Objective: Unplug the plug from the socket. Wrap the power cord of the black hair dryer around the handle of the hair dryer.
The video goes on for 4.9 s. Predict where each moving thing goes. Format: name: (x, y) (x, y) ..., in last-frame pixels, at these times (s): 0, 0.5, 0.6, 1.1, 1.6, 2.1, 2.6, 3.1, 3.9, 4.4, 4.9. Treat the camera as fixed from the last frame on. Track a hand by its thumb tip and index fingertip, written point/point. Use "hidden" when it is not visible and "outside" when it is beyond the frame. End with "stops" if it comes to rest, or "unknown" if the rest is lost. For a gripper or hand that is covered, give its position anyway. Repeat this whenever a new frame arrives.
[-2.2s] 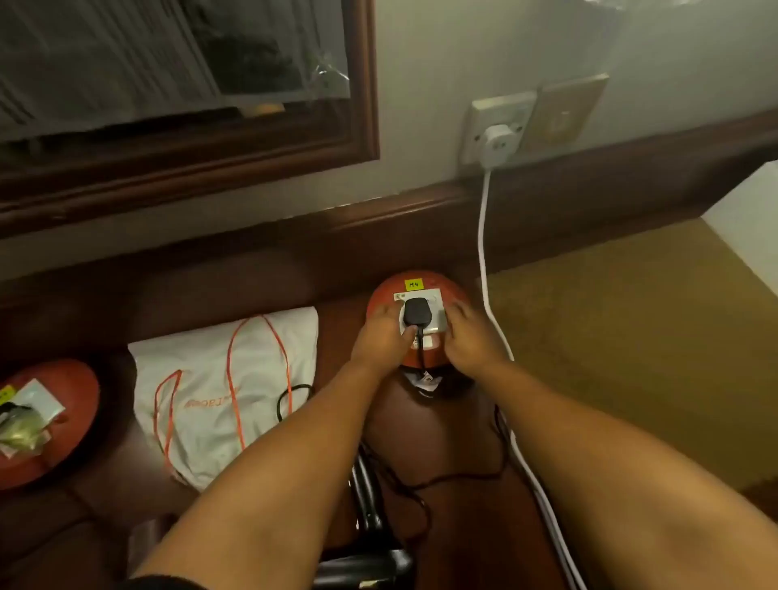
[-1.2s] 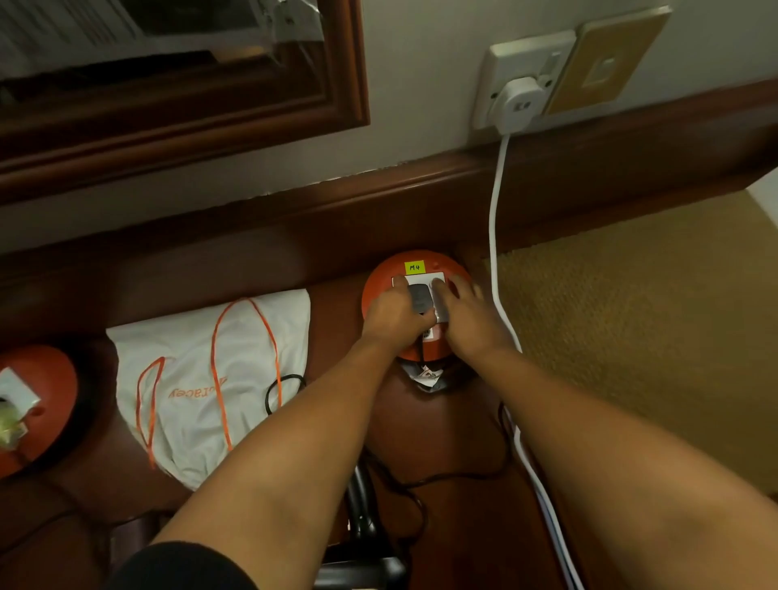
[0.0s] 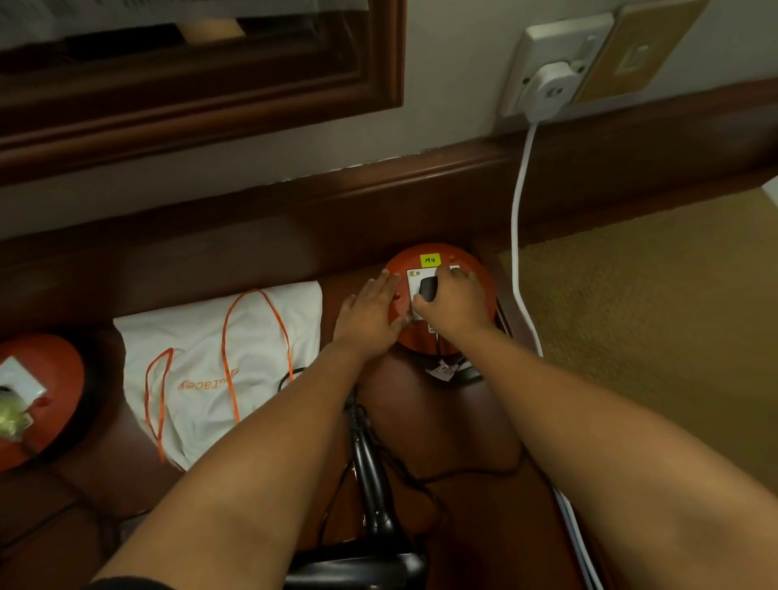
black hair dryer: (381, 523) (381, 523) (381, 523) (381, 523) (376, 522) (372, 526) (245, 547) outside outside outside outside
black plug: (430, 288) (445, 270) (455, 267) (465, 341) (436, 455) (429, 458) (394, 442) stops
black power cord: (462, 472) (463, 473) (465, 473) (460, 504) (433, 478) (407, 455) (381, 494) outside outside outside outside
left hand: (409, 312)/(394, 269) (409, 313)/(395, 270) (411, 319)/(398, 277) (370, 451)/(331, 417) (388, 497)/(371, 495) (380, 492)/(357, 472) (300, 479)/(296, 472) outside outside outside outside
right hand: (418, 291)/(439, 276) (428, 280)/(444, 268) (434, 277)/(450, 264) (448, 348)/(468, 332) (423, 477)/(438, 441) (432, 473)/(434, 445) (353, 407)/(356, 342) (66, 327)/(50, 334) outside outside outside

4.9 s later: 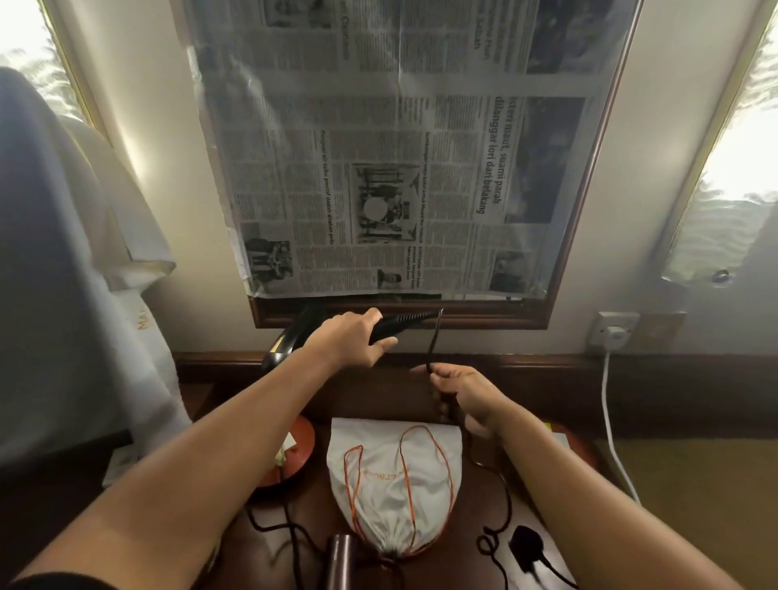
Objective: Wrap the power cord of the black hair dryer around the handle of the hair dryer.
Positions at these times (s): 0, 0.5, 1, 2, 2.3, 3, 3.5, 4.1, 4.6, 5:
black hair dryer: (316, 333) (319, 347) (320, 357) (312, 351) (313, 356) (316, 359) (310, 351) (311, 363) (322, 354) (322, 358)
black power cord: (501, 480) (483, 475) (487, 436) (466, 457) (520, 462) (511, 450) (453, 440) (545, 460) (545, 456) (538, 478)
left hand: (394, 335)/(380, 312) (401, 365)/(393, 346) (401, 375)/(388, 357) (391, 365)/(378, 353) (388, 380)/(383, 365) (391, 365)/(382, 352) (389, 361)/(381, 345) (394, 381)/(389, 371) (400, 372)/(397, 364) (398, 373)/(390, 361)
right hand: (433, 377)/(410, 374) (430, 365)/(419, 376) (438, 321)/(437, 334) (430, 379)/(417, 393) (438, 360)/(441, 377) (440, 346)/(427, 357) (421, 379)/(422, 404) (439, 363)/(445, 379) (437, 337)/(446, 346) (444, 350)/(435, 353)

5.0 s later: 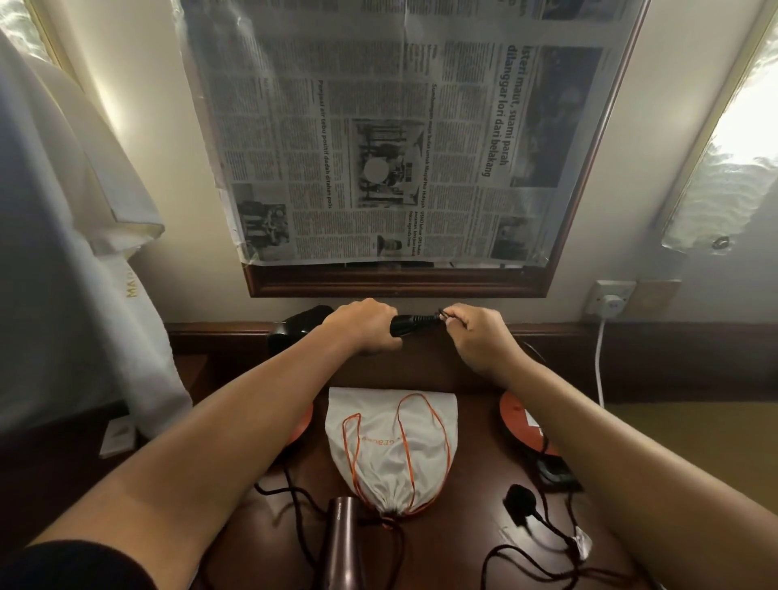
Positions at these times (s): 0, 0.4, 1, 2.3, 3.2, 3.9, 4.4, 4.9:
black hair dryer: (325, 325) (331, 322) (337, 330) (340, 330) (339, 329) (332, 328) (334, 322) (331, 320)
black power cord: (542, 438) (537, 467) (529, 477) (511, 397) (521, 459) (517, 423) (509, 415) (488, 433)
left hand: (401, 340)/(392, 328) (406, 341)/(398, 319) (415, 346)/(406, 327) (413, 354)/(413, 340) (414, 339)/(401, 337) (407, 343)/(401, 337) (409, 345)/(407, 335) (406, 337)/(396, 323)
right hand: (449, 316)/(440, 319) (456, 325)/(448, 323) (448, 341)/(446, 333) (449, 313)/(468, 325) (439, 335)/(442, 351) (441, 342)/(444, 359) (444, 298)/(452, 309) (446, 315)/(434, 325)

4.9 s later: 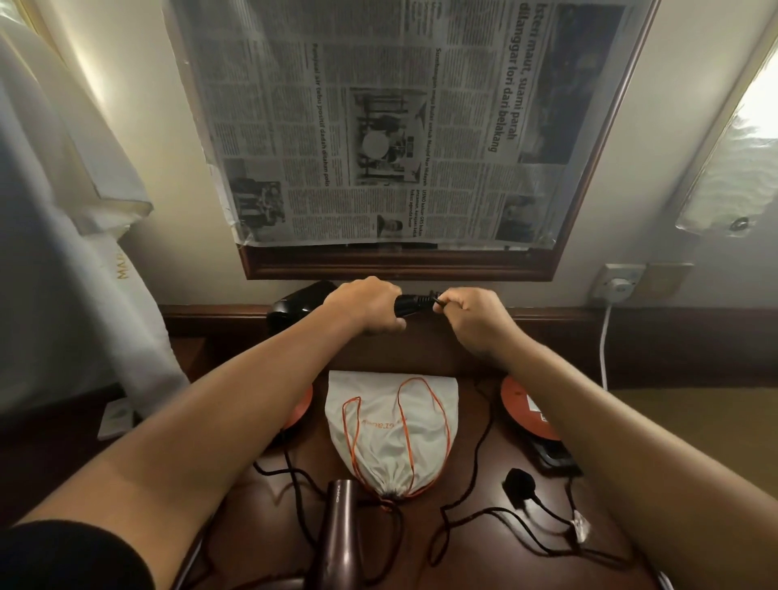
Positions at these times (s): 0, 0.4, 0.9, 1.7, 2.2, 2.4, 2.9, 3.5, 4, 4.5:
black hair dryer: (328, 303) (331, 304) (331, 303) (336, 304) (330, 310) (332, 309) (338, 316) (342, 306) stops
black power cord: (489, 420) (460, 418) (490, 429) (495, 423) (470, 423) (472, 430) (474, 425) (457, 421) (472, 421) (477, 411)
left hand: (406, 321)/(396, 306) (411, 317)/(402, 307) (412, 324)/(406, 312) (410, 326)/(409, 312) (407, 326)/(397, 316) (411, 321)/(400, 312) (418, 328)/(405, 322) (418, 319)/(409, 312) (416, 334)/(409, 322) (412, 329)/(407, 317)
right hand: (448, 299)/(435, 309) (440, 319)/(426, 329) (444, 319)/(443, 338) (438, 286)/(452, 293) (434, 299)/(431, 314) (442, 306)/(436, 305) (439, 330)/(433, 347) (446, 335)/(431, 351) (459, 306)/(464, 319) (434, 287)/(448, 294)

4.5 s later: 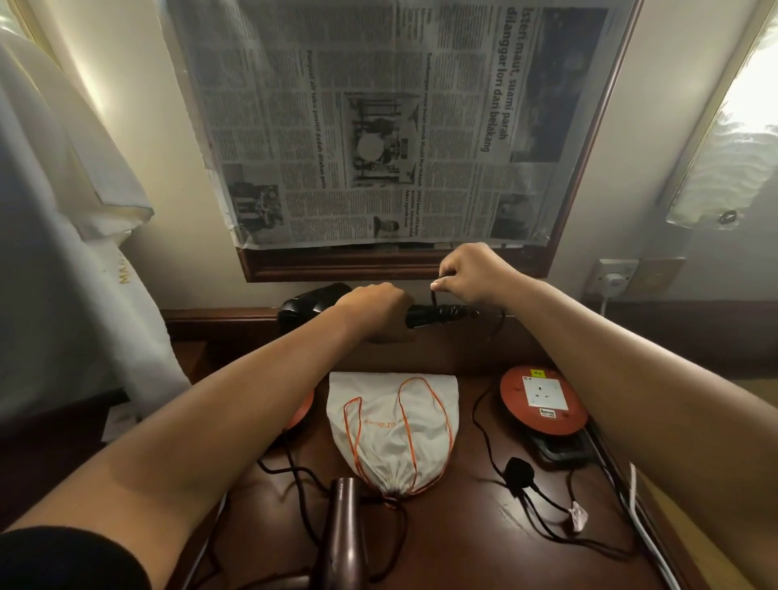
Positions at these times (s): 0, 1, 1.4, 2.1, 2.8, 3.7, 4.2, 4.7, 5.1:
black hair dryer: (338, 304) (330, 294) (338, 301) (342, 301) (334, 299) (345, 298) (345, 299) (353, 307) (350, 317)
black power cord: (475, 405) (477, 422) (489, 425) (528, 389) (487, 411) (485, 418) (507, 437) (553, 393) (528, 392)
left hand: (410, 327)/(405, 315) (406, 308)/(398, 297) (416, 324)/(409, 313) (416, 322)/(413, 316) (409, 313)/(394, 304) (423, 316)/(415, 305) (426, 325)/(419, 313) (429, 341)/(426, 329) (423, 339)/(415, 324)
right hand: (431, 285)/(445, 291) (429, 325)/(434, 356) (442, 333)/(436, 351) (444, 270)/(450, 270) (438, 306)/(423, 307) (444, 329)/(433, 352) (465, 312)/(460, 325) (446, 290)/(465, 293) (429, 288)/(454, 296)

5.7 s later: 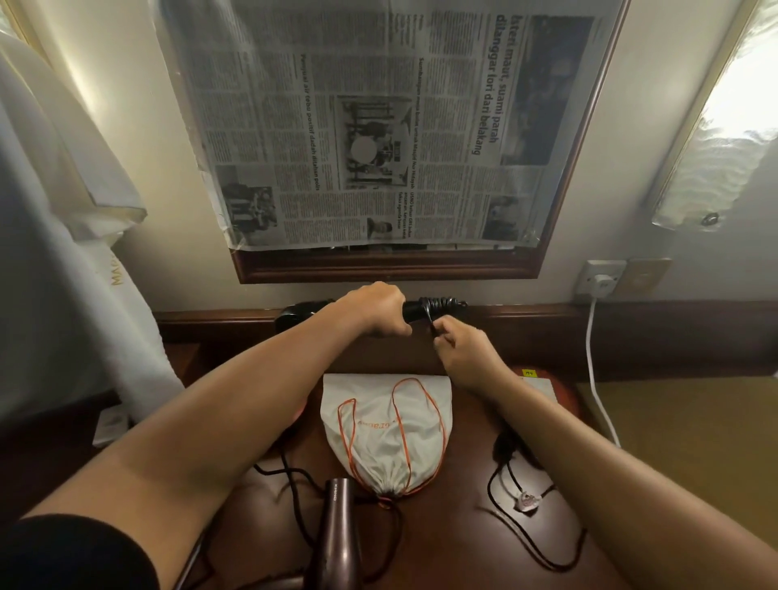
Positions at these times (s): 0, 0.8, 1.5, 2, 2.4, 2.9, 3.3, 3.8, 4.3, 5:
black hair dryer: (338, 311) (346, 315) (361, 313) (349, 326) (355, 323) (358, 309) (373, 323) (389, 323) (388, 340) (371, 340)
black power cord: (491, 480) (477, 412) (527, 390) (462, 419) (465, 431) (461, 424) (459, 422) (454, 423) (458, 428) (459, 430)
left hand: (410, 330)/(396, 320) (414, 334)/(408, 322) (432, 349)/(429, 336) (420, 345)/(410, 332) (425, 337)/(411, 327) (428, 319)/(419, 304) (434, 322)/(429, 301) (340, 299)/(340, 332) (359, 324)/(367, 341) (341, 320)/(343, 332)
right hand: (437, 337)/(427, 337) (440, 343)/(433, 354) (449, 310)/(456, 319) (442, 300)/(446, 328) (445, 325)/(451, 328) (450, 292)/(445, 298) (453, 293)/(452, 294) (466, 292)/(463, 291) (465, 309)/(461, 307) (449, 352)/(433, 358)

